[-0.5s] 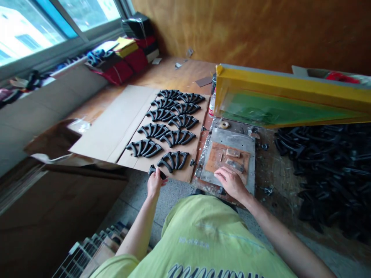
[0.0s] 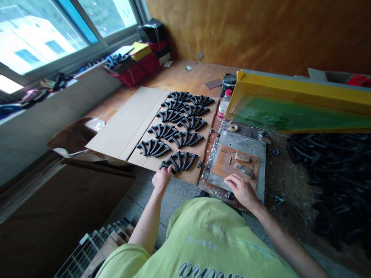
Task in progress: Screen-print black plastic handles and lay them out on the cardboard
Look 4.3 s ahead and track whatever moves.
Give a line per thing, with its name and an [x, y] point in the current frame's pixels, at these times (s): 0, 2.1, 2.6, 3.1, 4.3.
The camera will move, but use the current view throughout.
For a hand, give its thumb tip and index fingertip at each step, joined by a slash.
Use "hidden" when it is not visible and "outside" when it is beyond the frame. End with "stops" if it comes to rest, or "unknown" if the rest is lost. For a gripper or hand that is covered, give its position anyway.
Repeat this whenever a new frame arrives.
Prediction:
large creased cardboard sheet: [154, 131] [149, 131] [142, 128] [98, 121] [80, 114]

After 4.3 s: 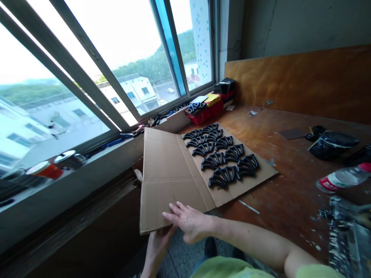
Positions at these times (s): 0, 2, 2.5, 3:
large creased cardboard sheet: [194, 170] [201, 171] [223, 170] [222, 170]
right hand: [183, 242]/[161, 214] [270, 164]/[270, 159] unknown

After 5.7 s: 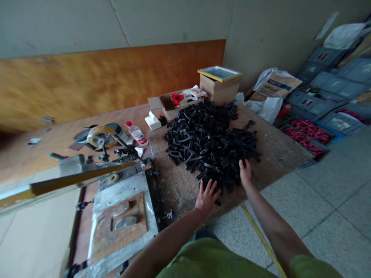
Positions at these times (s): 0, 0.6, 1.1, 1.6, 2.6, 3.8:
left hand: [219, 204]/[222, 192] [199, 190]/[203, 188] [180, 184]/[185, 185] [199, 193]/[201, 187] [189, 190]/[192, 187] [184, 168]/[184, 167]
right hand: [241, 161]/[243, 158] [224, 166]/[227, 162] [212, 169]/[218, 165] unknown

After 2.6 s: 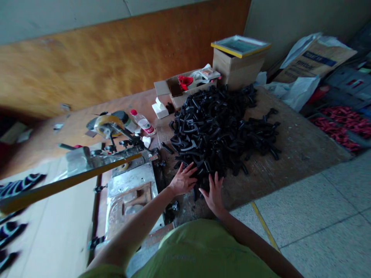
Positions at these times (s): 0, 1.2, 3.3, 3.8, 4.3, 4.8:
yellow-edged screen printing frame: [75, 179] [75, 179] hidden [128, 207] stops
small wooden squeegee: hidden hidden [107, 181] [113, 194] [114, 199] [124, 216]
left hand: [195, 185]/[197, 182] [190, 163]/[191, 162] unknown
right hand: [202, 188]/[209, 175] [218, 157]/[215, 156] [138, 186]/[139, 187] [113, 201]/[113, 196] [109, 208]/[115, 200] [121, 219]/[118, 224]

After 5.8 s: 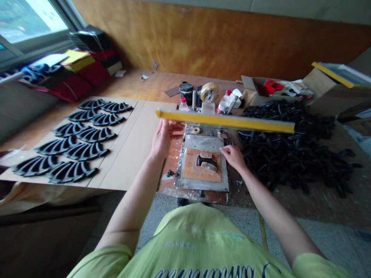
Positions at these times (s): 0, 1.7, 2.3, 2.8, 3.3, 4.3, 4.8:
yellow-edged screen printing frame: [220, 124] [207, 158] [203, 160] [203, 160] [218, 135] [225, 110] [225, 110]
small wooden squeegee: hidden [205, 131] [205, 165] [204, 155] [208, 117] stops
left hand: [165, 114]/[176, 117] [172, 151]/[177, 152] [180, 167]/[179, 163] [180, 166]/[179, 162] [167, 122]/[178, 124] unknown
right hand: [221, 148]/[224, 150] [230, 145]/[227, 144] [210, 164]/[205, 165] [205, 162]/[201, 159] [224, 146]/[226, 146] [242, 154]/[246, 153] [211, 161]/[205, 158]

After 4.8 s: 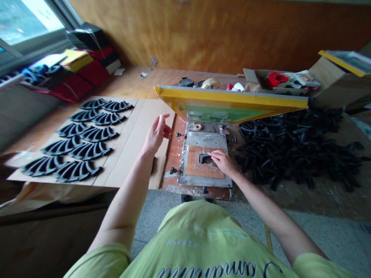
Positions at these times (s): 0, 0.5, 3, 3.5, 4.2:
yellow-edged screen printing frame: [226, 104] [208, 158] [227, 105] [227, 105] [207, 157]
black plastic handle: [206, 158] hidden hidden hidden [136, 169]
black plastic handle: hidden hidden [241, 161] [206, 158] hidden
left hand: [162, 118]/[170, 120] [175, 155]/[179, 153] unknown

